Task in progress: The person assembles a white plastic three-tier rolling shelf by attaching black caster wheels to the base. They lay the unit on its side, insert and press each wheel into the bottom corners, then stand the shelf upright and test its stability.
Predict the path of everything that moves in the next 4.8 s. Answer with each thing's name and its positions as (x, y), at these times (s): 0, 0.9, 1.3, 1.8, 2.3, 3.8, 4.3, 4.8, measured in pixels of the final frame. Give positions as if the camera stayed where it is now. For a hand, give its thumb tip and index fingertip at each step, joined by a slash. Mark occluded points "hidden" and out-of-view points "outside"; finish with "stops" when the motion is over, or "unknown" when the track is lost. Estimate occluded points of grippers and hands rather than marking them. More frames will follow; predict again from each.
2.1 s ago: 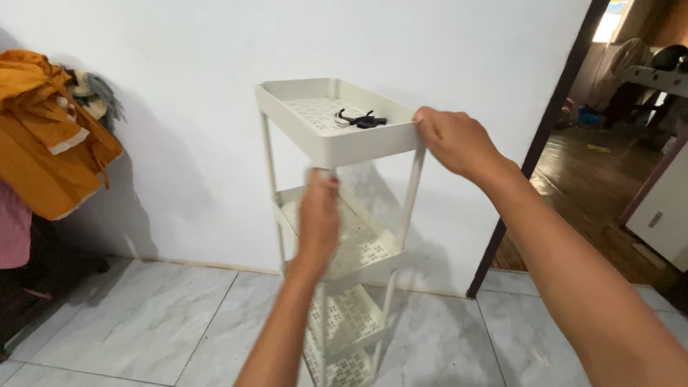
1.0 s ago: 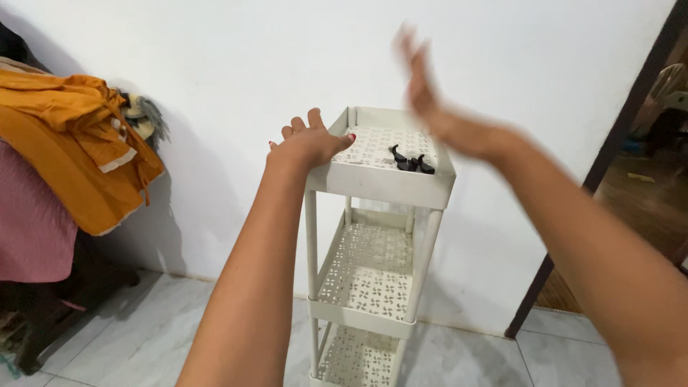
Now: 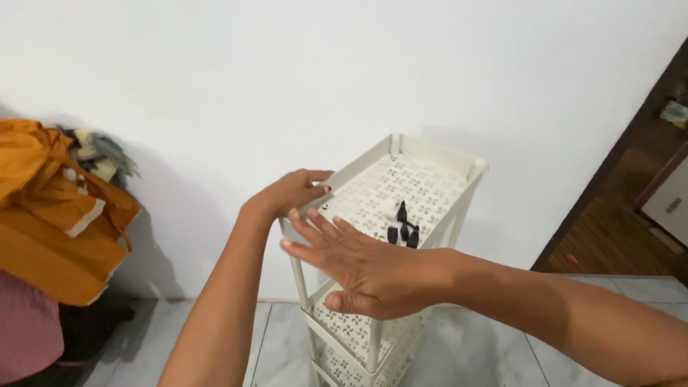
white plastic tiered shelf: (376, 269) (398, 295) (399, 305) (422, 312) (420, 310) outside outside (480, 374)
left hand: (324, 191)/(331, 176) (258, 159)/(261, 181) (301, 213)/(267, 219) (320, 253)/(308, 207) (315, 274)/(303, 216) outside outside (348, 379)/(338, 348)
right hand: (321, 296)/(289, 227) (275, 276)/(266, 215) (280, 257)/(285, 199) (463, 208)/(480, 166) (502, 206)/(501, 192) (332, 350)/(345, 236) outside/(256, 319) (361, 362)/(357, 280)

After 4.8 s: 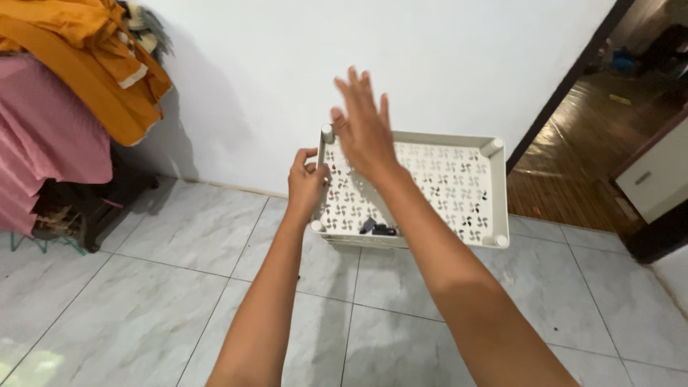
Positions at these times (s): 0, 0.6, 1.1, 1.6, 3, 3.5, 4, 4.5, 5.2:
white plastic tiered shelf: (411, 196) (406, 196) (406, 195) (399, 197) (412, 198) (404, 183) (375, 172) (425, 193) (467, 214)
left hand: (324, 169)/(321, 152) (322, 173)/(320, 155) (326, 175)/(325, 155) (328, 174)/(319, 149) (318, 176)/(283, 160) (316, 167)/(298, 152) (405, 227)/(400, 223) (394, 168)/(381, 125) (443, 184)/(436, 181)
right hand: (330, 108)/(336, 78) (368, 97)/(377, 79) (290, 105)/(300, 70) (452, 66)/(481, 18) (467, 125)/(483, 166) (457, 114)/(477, 151) (424, 121)/(450, 157) (516, 133)/(507, 167) (543, 55)/(595, 13)

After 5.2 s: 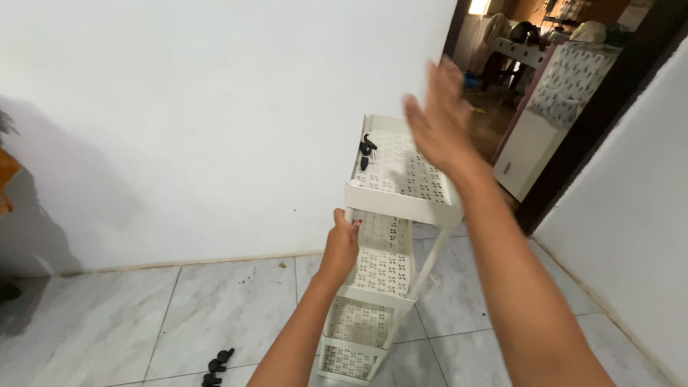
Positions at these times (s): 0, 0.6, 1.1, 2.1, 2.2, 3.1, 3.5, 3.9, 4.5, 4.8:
black plastic hook: (363, 163) (363, 163) (364, 159) (381, 190) (380, 196) hidden hidden (378, 169) (383, 153) (373, 188)
left hand: (357, 224)/(349, 222) (352, 221)/(345, 220) (355, 220)/(347, 215) (356, 222)/(348, 220) (356, 222)/(347, 220) (354, 221)/(346, 218) (353, 223)/(344, 220) (362, 232)/(336, 208) (393, 166)/(386, 147) (368, 187)/(368, 171)
right hand: (406, 104)/(434, 69) (351, 134)/(346, 128) (367, 164)/(360, 143) (385, 189)/(371, 183) (383, 193)/(370, 186) (373, 178)/(367, 173) (367, 178)/(371, 176) (382, 159)/(378, 155) (386, 148)/(388, 144) (363, 170)/(374, 174)

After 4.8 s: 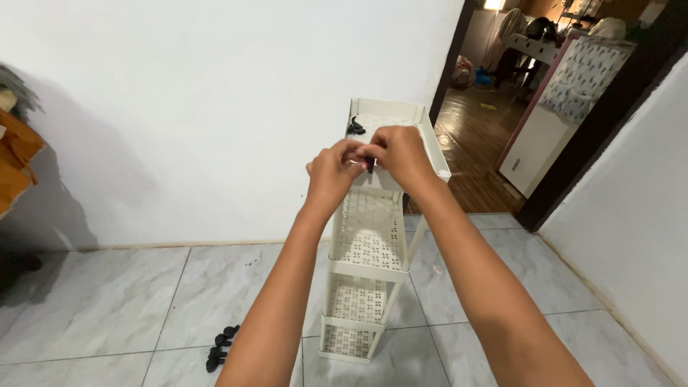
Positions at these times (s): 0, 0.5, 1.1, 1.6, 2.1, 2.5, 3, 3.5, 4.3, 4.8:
white plastic tiered shelf: (373, 231) (368, 233) (376, 235) (372, 234) (373, 232) (372, 233) (368, 226) (370, 228) (377, 243) (356, 247)
black plastic hook: (370, 164) (362, 174) hidden hidden (364, 174) (362, 175) (358, 169) (354, 164) (341, 116) (341, 116)
white plastic hook: hidden hidden (390, 168) (398, 151) (400, 158) (392, 154) (384, 174) (320, 118) stops
left hand: (365, 165)/(366, 150) (349, 176)/(354, 167) (383, 185)/(386, 168) (374, 185)/(364, 142) (376, 189)/(375, 151) (372, 191)/(375, 147) (373, 181)/(378, 146) (350, 178)/(360, 148) (336, 179)/(331, 168) (354, 169)/(353, 189)
right hand: (361, 149)/(371, 154) (356, 164)/(373, 167) (392, 169)/(396, 181) (398, 158)/(398, 148) (406, 157)/(397, 151) (390, 145)/(395, 149) (385, 169)/(397, 167) (430, 162)/(421, 165) (441, 159)/(434, 162) (382, 219)/(388, 224)

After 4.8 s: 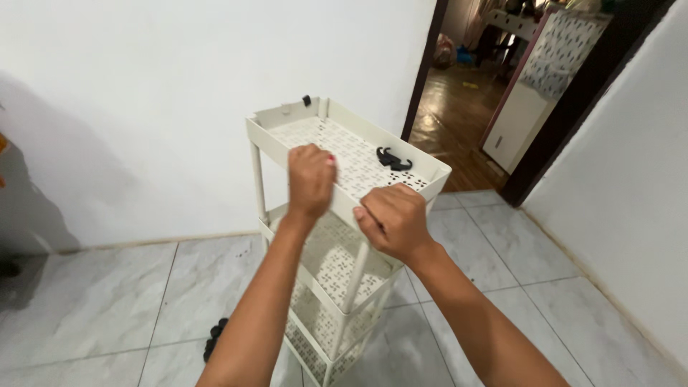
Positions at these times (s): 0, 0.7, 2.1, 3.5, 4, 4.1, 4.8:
white plastic tiered shelf: (339, 239) (297, 249) (314, 232) (316, 240) (312, 241) (311, 241) (311, 235)
black plastic hook: hidden hidden (353, 166) (356, 190) stops
black plastic hook: hidden hidden hidden (350, 150) (344, 140) (334, 146) (344, 179)
left hand: (332, 158)/(332, 179) (283, 159)/(275, 161) (353, 183)/(341, 172) (315, 193)/(301, 148) (324, 185)/(311, 155) (323, 188)/(312, 154) (307, 195)/(344, 166)
right hand: (363, 208)/(370, 213) (334, 177)/(332, 186) (362, 170)/(370, 175) (352, 134)/(350, 130) (353, 139)/(351, 131) (347, 152)/(346, 145) (351, 188)/(348, 187)

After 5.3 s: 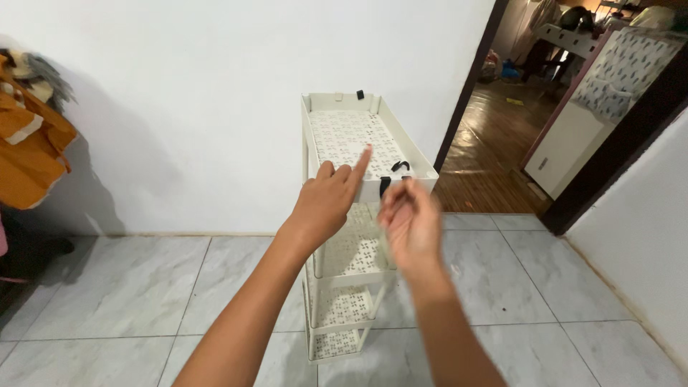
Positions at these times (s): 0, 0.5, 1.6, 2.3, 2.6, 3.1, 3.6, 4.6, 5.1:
white plastic tiered shelf: (353, 231) (354, 234) (337, 219) (339, 219) (350, 243) (343, 250) (343, 248) (346, 248) (334, 241)
black plastic hook: (400, 166) hidden (407, 174) (438, 141) (438, 141) (438, 141) (438, 141) (438, 141) hidden
left hand: (332, 199)/(373, 153) (348, 194)/(357, 158) (398, 195)/(392, 146) (303, 199)/(274, 141) (312, 232)/(254, 159) (255, 177)/(267, 155) (252, 172)/(262, 150) (338, 187)/(328, 187) (307, 172)/(304, 177)
right hand: (413, 182)/(403, 193) (384, 170)/(385, 166) (399, 171)/(394, 163) (394, 169)/(389, 157) (438, 165)/(439, 157) (428, 160)/(435, 178) (435, 154)/(432, 169) (349, 175)/(341, 147) (408, 142)/(405, 92)

